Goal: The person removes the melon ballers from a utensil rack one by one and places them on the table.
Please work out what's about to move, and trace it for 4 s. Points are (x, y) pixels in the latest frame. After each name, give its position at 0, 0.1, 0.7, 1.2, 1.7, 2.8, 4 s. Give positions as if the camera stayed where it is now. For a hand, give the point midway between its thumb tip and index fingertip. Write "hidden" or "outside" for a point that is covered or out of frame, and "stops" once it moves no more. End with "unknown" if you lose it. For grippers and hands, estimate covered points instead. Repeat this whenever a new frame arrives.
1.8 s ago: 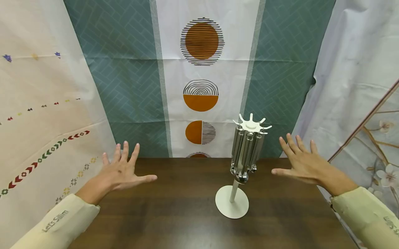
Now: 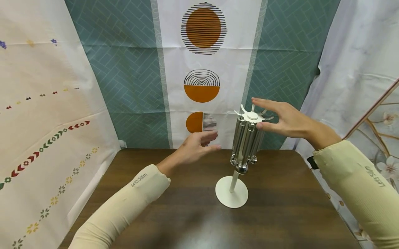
small steel melon baller: hidden hidden hidden (233, 133) (215, 133) (199, 158) (196, 181)
left hand: (218, 140) (221, 138) (235, 131) (235, 131) (218, 129) (200, 153) (197, 174)

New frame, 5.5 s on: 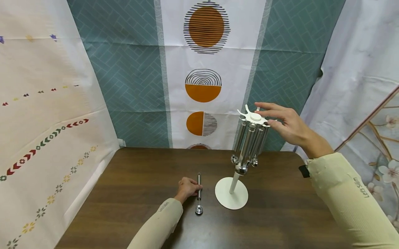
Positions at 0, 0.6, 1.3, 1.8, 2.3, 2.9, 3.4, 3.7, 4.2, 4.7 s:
small steel melon baller: hidden hidden hidden (238, 138) (236, 137) (228, 135) (216, 143) (210, 146) (202, 152) (193, 163)
left hand: (199, 188) (199, 179) (222, 148) (239, 141) (237, 141) (227, 138) (216, 145) (211, 147) (202, 153) (193, 164)

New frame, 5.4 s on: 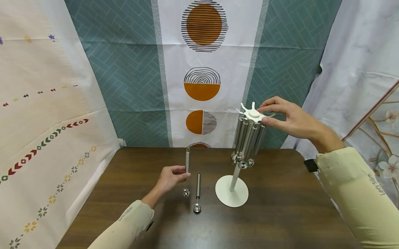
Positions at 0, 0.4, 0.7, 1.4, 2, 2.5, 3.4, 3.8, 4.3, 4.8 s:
small steel melon baller: (187, 172) (186, 176) (186, 180) (185, 183) (186, 191) (185, 193) stops
left hand: (187, 173) (186, 176) (186, 179) (186, 182) (186, 190) (186, 191) (192, 174) (199, 164) (213, 151) (228, 139)

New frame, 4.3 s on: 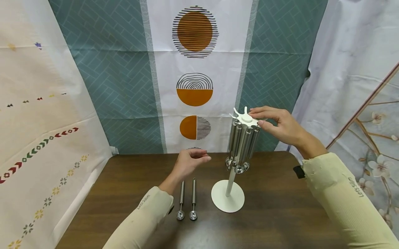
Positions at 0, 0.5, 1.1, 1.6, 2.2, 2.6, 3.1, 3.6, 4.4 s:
large steel scoop: hidden hidden hidden (230, 144) (220, 142) (205, 150) (190, 160) (181, 167) (171, 182)
left hand: (207, 156) (221, 144) (230, 140) (231, 141) (220, 139) (205, 145) (190, 154) (180, 159) (169, 174)

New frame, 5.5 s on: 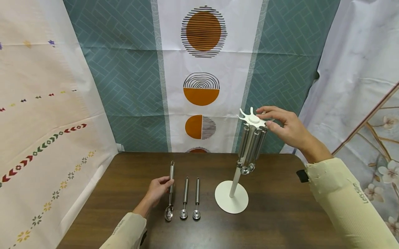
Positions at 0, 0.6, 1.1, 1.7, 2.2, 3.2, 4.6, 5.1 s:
large steel scoop: (171, 190) (171, 191) (173, 193) (172, 196) (172, 205) stops
small oval steel melon baller: hidden hidden hidden hidden hidden hidden (229, 142) (207, 149)
left hand: (170, 180) (170, 182) (172, 185) (171, 190) (172, 182) (213, 157) (230, 145) (206, 147)

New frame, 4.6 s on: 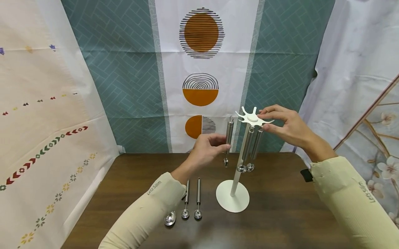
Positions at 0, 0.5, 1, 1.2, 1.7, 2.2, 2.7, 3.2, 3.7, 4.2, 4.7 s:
small oval steel melon baller: (228, 141) (206, 148) (194, 155) (189, 165) (178, 176) (170, 185) (163, 190) (162, 193) (161, 194) (162, 195) hidden
left hand: (229, 144) (206, 146) (195, 155) (190, 162) (178, 169) (169, 180) (162, 186) (161, 190) (160, 191) (161, 189) (181, 175)

